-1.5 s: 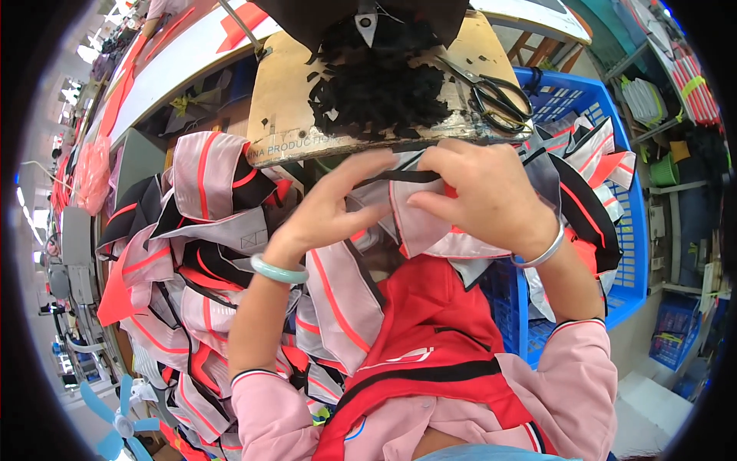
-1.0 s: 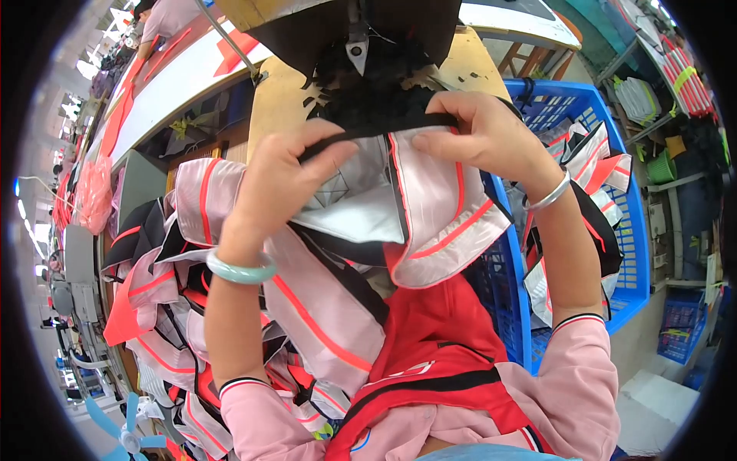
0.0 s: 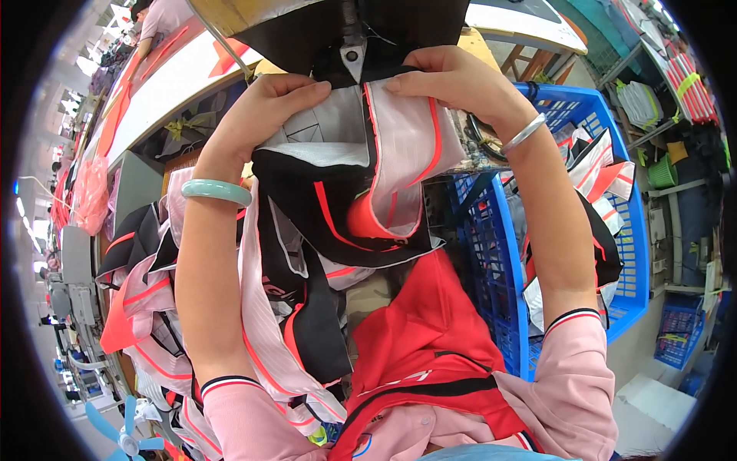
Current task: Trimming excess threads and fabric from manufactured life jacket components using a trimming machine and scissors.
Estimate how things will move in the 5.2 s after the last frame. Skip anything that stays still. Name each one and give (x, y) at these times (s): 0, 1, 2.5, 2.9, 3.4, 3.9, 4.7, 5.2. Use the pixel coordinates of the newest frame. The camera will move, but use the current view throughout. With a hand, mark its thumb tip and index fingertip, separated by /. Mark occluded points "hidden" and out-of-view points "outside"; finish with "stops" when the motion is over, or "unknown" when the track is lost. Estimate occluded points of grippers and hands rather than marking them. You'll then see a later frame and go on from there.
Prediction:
black-handled scissors: (488, 134) (488, 134) (488, 134) (488, 134) (488, 134) (488, 134) (479, 133) (419, 243)
grey, black and neon-red life jacket panel: (363, 179) (450, 224) (434, 183) (434, 176) (576, 271) (569, 243) stops
grey, black and neon-red life jacket panel: (288, 311) (358, 345) (339, 212) (335, 204) (350, 280) (364, 307) (339, 295) (359, 302)
left hand: (327, 88)/(325, 96) (388, 278)/(393, 266) (318, 109)/(302, 102) (307, 94)/(289, 89) (329, 196)/(345, 167) (375, 208)/(383, 183) (354, 189)/(353, 182) (370, 189)/(371, 181)
right hand: (390, 89)/(400, 86) (437, 263)/(440, 251) (395, 87)/(412, 85) (404, 66)/(423, 71) (694, 275)/(687, 261) unknown

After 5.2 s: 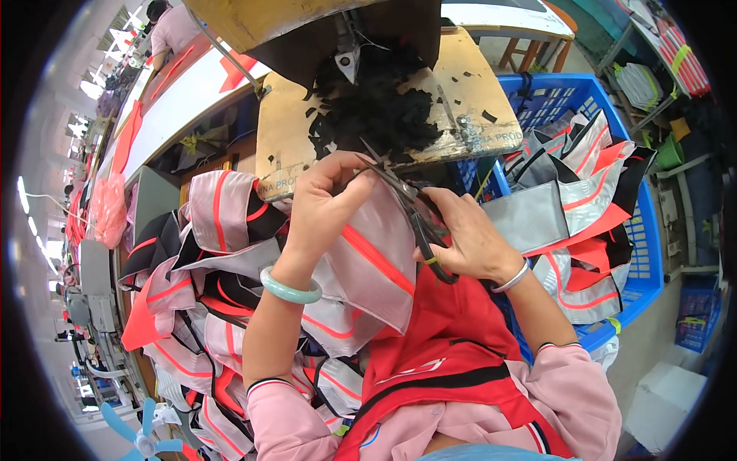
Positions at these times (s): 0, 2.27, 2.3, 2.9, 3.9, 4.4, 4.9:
black-handled scissors: (415, 213) (460, 105) stops
grey, black and neon-red life jacket panel: (363, 265) (383, 271) (380, 267) (365, 195) (379, 244) (416, 275) (383, 217)
left hand: (371, 173)/(372, 167) (338, 237)/(344, 219) (331, 230)/(336, 212) (312, 113)/(315, 132) (384, 200)/(389, 189) (371, 264)/(359, 251) (332, 144)/(322, 150)
right hand: (423, 250)/(425, 197) (416, 220)/(420, 197) (413, 211)/(418, 189) (371, 112)/(379, 106) (389, 224)/(361, 150) (416, 213)/(426, 202) (414, 122)/(432, 125)

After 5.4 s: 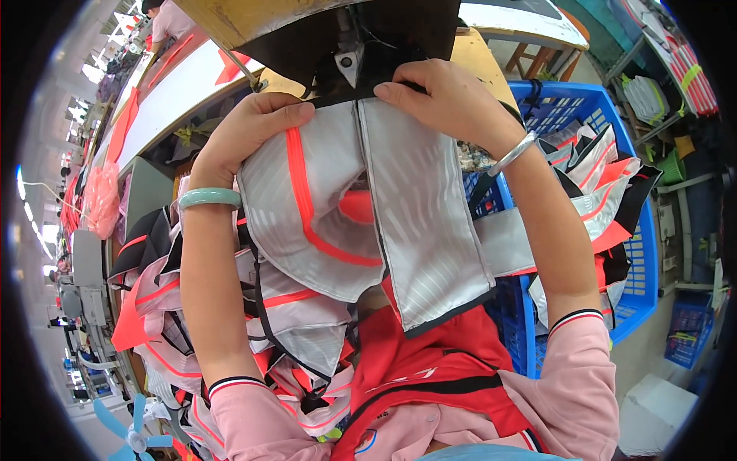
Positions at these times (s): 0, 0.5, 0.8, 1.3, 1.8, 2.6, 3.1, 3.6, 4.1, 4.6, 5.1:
black-handled scissors: (476, 127) (476, 127) (476, 127) (476, 127) (476, 127) (476, 127) (476, 127) (475, 111) (468, 186) (427, 204) (449, 170)
grey, black and neon-red life jacket panel: (368, 202) (363, 194) (372, 227) (395, 275) (413, 269) (371, 192) (366, 184) (369, 249) (372, 243) (379, 253) (366, 230)
left hand: (311, 109)/(312, 116) (308, 92)/(310, 98) (305, 132)/(307, 135) (440, 207)/(446, 221) (348, 236)/(351, 212) (304, 118)/(308, 114) (283, 116)/(291, 115) (312, 172)/(317, 149) (321, 172)/(336, 138) (342, 173)/(357, 137) (316, 151)/(329, 120)
right hand: (384, 93)/(400, 95) (383, 73)/(401, 81) (455, 138)/(462, 139) (416, 258)/(411, 239) (424, 214)/(433, 191) (378, 100)/(389, 96) (404, 98)/(411, 97) (503, 131)/(509, 123) (458, 222)/(453, 197) (410, 249)/(427, 194) (448, 185)/(451, 168)

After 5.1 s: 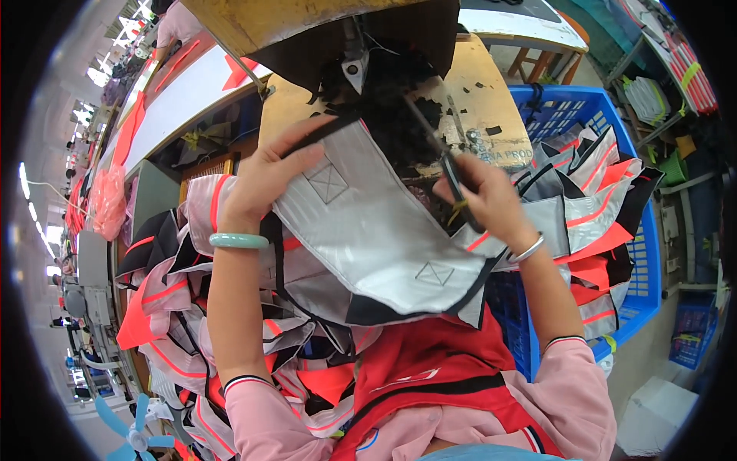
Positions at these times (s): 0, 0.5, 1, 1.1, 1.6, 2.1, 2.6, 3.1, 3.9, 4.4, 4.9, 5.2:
black-handled scissors: (451, 173) (477, 116) (485, 121) stops
grey, black and neon-red life jacket panel: (570, 221) (570, 221) (570, 221) (570, 221) (570, 221) (570, 221) (570, 221) (570, 221) (570, 221) (570, 221) (570, 221) (582, 251)
grey, black and neon-red life jacket panel: (371, 230) (374, 210) (403, 249) (415, 255) (436, 278) (446, 308) (521, 245) (452, 249) (440, 193) (567, 322) (620, 260) (620, 260)
grey, black and neon-red life jacket panel: hidden hidden hidden hidden hidden (334, 310) (444, 344) (345, 271) (344, 217) (331, 294) (337, 311) (349, 307)
left hand: (323, 154)/(335, 124) (318, 122)/(329, 99) (361, 196)/(371, 166) (348, 229)/(352, 204) (385, 284)/(373, 267) (377, 289)/(386, 248) (391, 384)/(395, 348) (340, 169)/(348, 166) (325, 94)/(331, 99) (263, 200)/(267, 195) (271, 229)/(276, 225) (277, 237)/(280, 231)
right hand: (450, 187)/(453, 171) (485, 132)/(502, 127) (407, 198)/(392, 183) (426, 199)/(410, 188) (411, 249)/(395, 228) (425, 283)/(435, 278) (468, 388)/(471, 388) (416, 160)/(419, 154) (389, 88)/(392, 83) (703, 276)/(696, 267) (700, 253)/(707, 231) (502, 237)/(514, 205)

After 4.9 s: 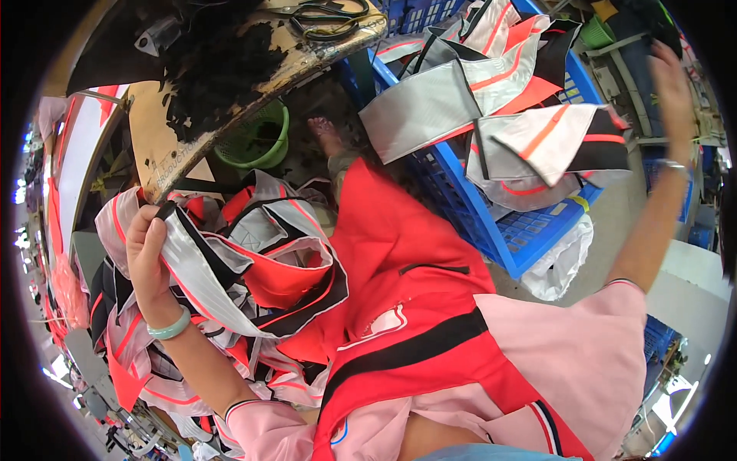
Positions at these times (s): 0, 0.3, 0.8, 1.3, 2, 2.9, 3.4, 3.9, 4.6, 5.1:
grey, black and neon-red life jacket panel: (466, 92) (479, 95) (487, 49) (487, 49) (487, 49) hidden hidden hidden hidden hidden
grey, black and neon-red life jacket panel: (253, 265) (266, 256) (276, 245) (326, 201) (301, 190) (239, 140) (235, 131) (295, 178) (244, 179) (233, 142)
left hand: (160, 215)/(163, 209) (170, 220)/(172, 213) (175, 218)/(177, 215) (296, 188)/(279, 156) (251, 153)/(253, 146) (172, 82)/(178, 81) (157, 76)/(165, 75) (240, 174)/(245, 155) (191, 136)/(194, 135) (167, 79)/(178, 81)
right hand: (661, 92)/(663, 70) (413, 124)/(413, 87) (496, 182)/(499, 181) (345, 189)/(315, 166) (261, 139)/(245, 116) (200, 52)/(213, 49) (192, 36)/(202, 36) (285, 116)/(301, 116) (235, 86)/(239, 76) (209, 39)/(220, 39)

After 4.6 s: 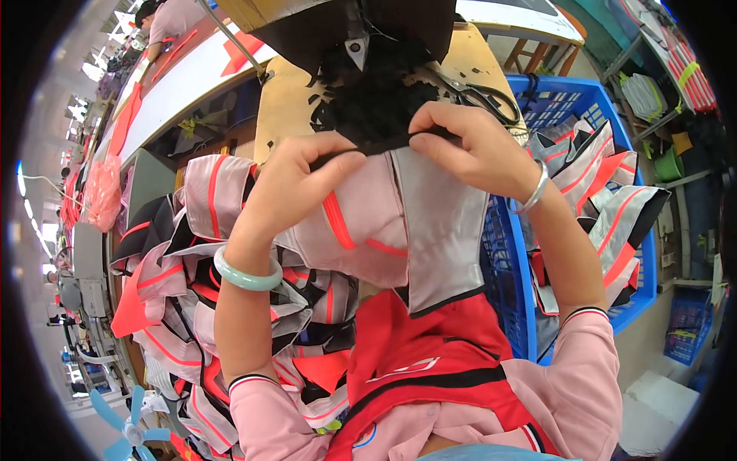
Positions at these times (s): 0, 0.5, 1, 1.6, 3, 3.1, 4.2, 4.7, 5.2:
grey, black and neon-red life jacket panel: (391, 225) (374, 182) (375, 171) (410, 230) (377, 172) (375, 172) (360, 223) (358, 209) (363, 194)
left hand: (360, 163)/(354, 161) (339, 90)/(339, 96) (331, 71)/(333, 78) (365, 186)/(361, 181) (333, 92)/(327, 91) (330, 90)/(325, 90) (355, 121)/(348, 110) (346, 102)/(343, 97) (341, 84)/(343, 82)
right hand: (419, 146)/(421, 138) (394, 81)/(396, 83) (387, 64)/(385, 69) (450, 182)/(434, 175) (382, 66)/(375, 76) (384, 63)/(377, 73) (387, 102)/(387, 105) (374, 85)/(375, 92) (371, 67)/(368, 72)

